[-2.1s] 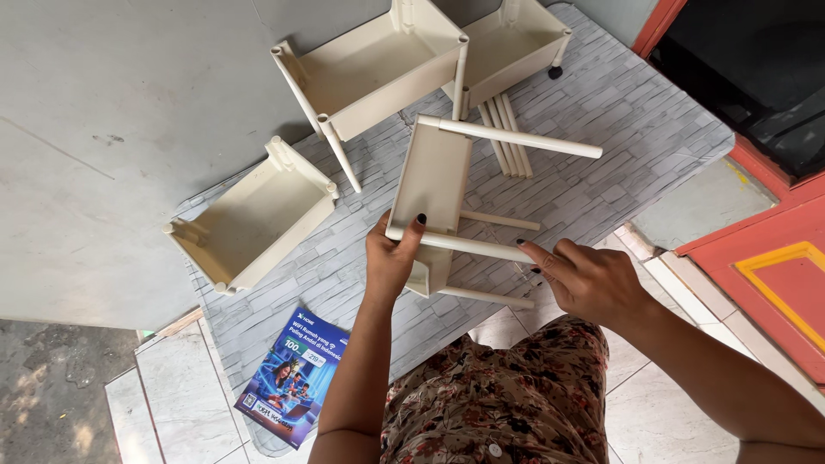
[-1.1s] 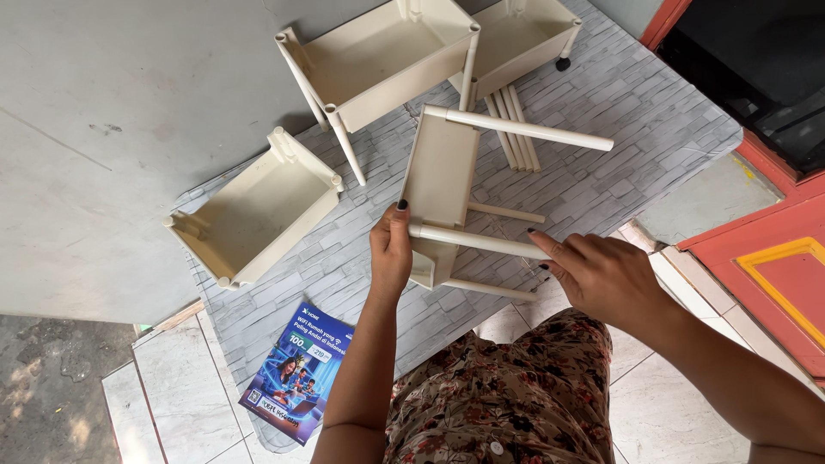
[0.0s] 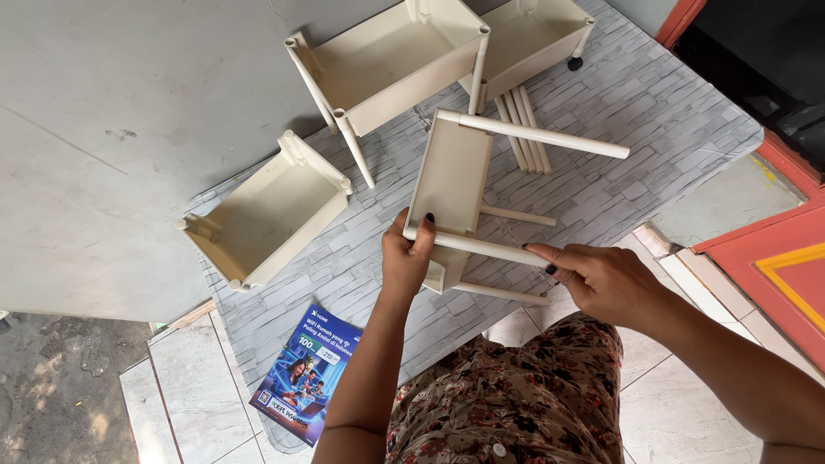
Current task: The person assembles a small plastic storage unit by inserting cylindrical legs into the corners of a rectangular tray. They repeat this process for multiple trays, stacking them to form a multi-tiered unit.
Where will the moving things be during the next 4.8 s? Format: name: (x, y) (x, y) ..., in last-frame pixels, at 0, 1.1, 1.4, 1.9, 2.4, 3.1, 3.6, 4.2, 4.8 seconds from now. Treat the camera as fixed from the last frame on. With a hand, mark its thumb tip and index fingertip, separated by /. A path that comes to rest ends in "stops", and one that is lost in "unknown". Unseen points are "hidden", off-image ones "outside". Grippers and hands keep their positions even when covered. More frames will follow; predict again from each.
cream plastic tray with four legs: (451, 200) (475, 160) (470, 169) (482, 171) (492, 180) (462, 180) (455, 176) (458, 180) (444, 185)
left hand: (430, 217)/(433, 213) (369, 184)/(378, 173) (355, 204)/(364, 188) (419, 220)/(411, 213) (441, 216)/(434, 209) (379, 220)/(371, 196) (456, 213)/(448, 194) (570, 227)/(570, 199) (552, 242)/(554, 210)
right hand: (558, 275)/(529, 245) (581, 208)/(578, 196) (608, 215)/(594, 211) (578, 231)/(570, 226) (570, 236)/(574, 215) (541, 239)/(541, 222) (545, 238)/(555, 217) (544, 239)/(548, 224) (535, 238)/(532, 218)

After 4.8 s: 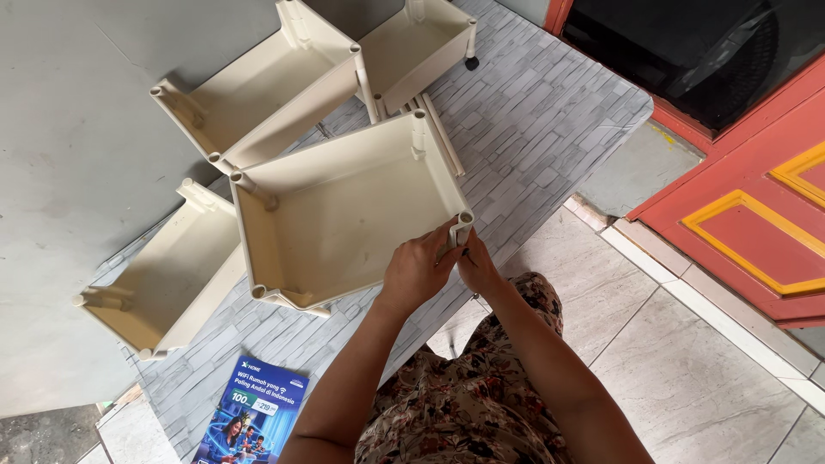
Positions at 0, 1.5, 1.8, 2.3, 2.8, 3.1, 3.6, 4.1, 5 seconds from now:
cream plastic tray with four legs: (351, 213) (363, 207) (373, 211) (377, 213) (372, 214) (375, 207) (369, 205) (378, 194) (368, 192)
left hand: (461, 250)/(456, 218) (254, 279)/(281, 260) (275, 281)/(298, 266) (274, 285)/(303, 281) (271, 284)/(298, 277) (259, 283)/(295, 267) (253, 256)/(275, 238) (269, 206)/(272, 188) (274, 249)/(266, 232)
right hand: (458, 243)/(451, 224) (473, 197)/(448, 196) (484, 205)/(458, 198) (496, 208)/(471, 218) (490, 210)/(466, 216) (502, 218)/(477, 200) (496, 187)/(462, 183) (487, 198)/(465, 197) (467, 176)/(453, 163)

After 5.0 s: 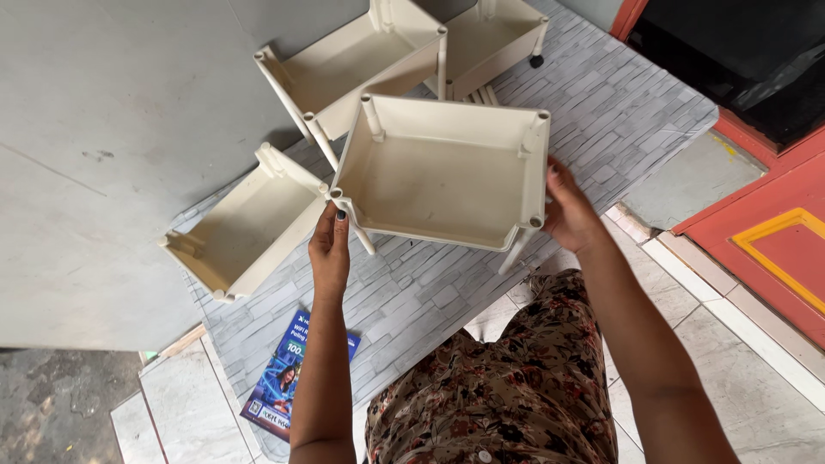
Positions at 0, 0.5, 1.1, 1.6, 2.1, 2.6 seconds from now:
cream plastic tray with four legs: (442, 174) (459, 172) (436, 178) (433, 175) (428, 173) (423, 177)
left hand: (343, 218)/(335, 202) (357, 207)/(344, 190) (352, 164)/(327, 153) (357, 153)/(322, 126) (496, 269)/(495, 230) (440, 268)/(455, 262)
right hand: (551, 167)/(528, 156) (544, 198)/(548, 162) (484, 249)/(528, 218) (509, 262)/(533, 238) (520, 243)/(521, 223) (493, 267)/(493, 258)

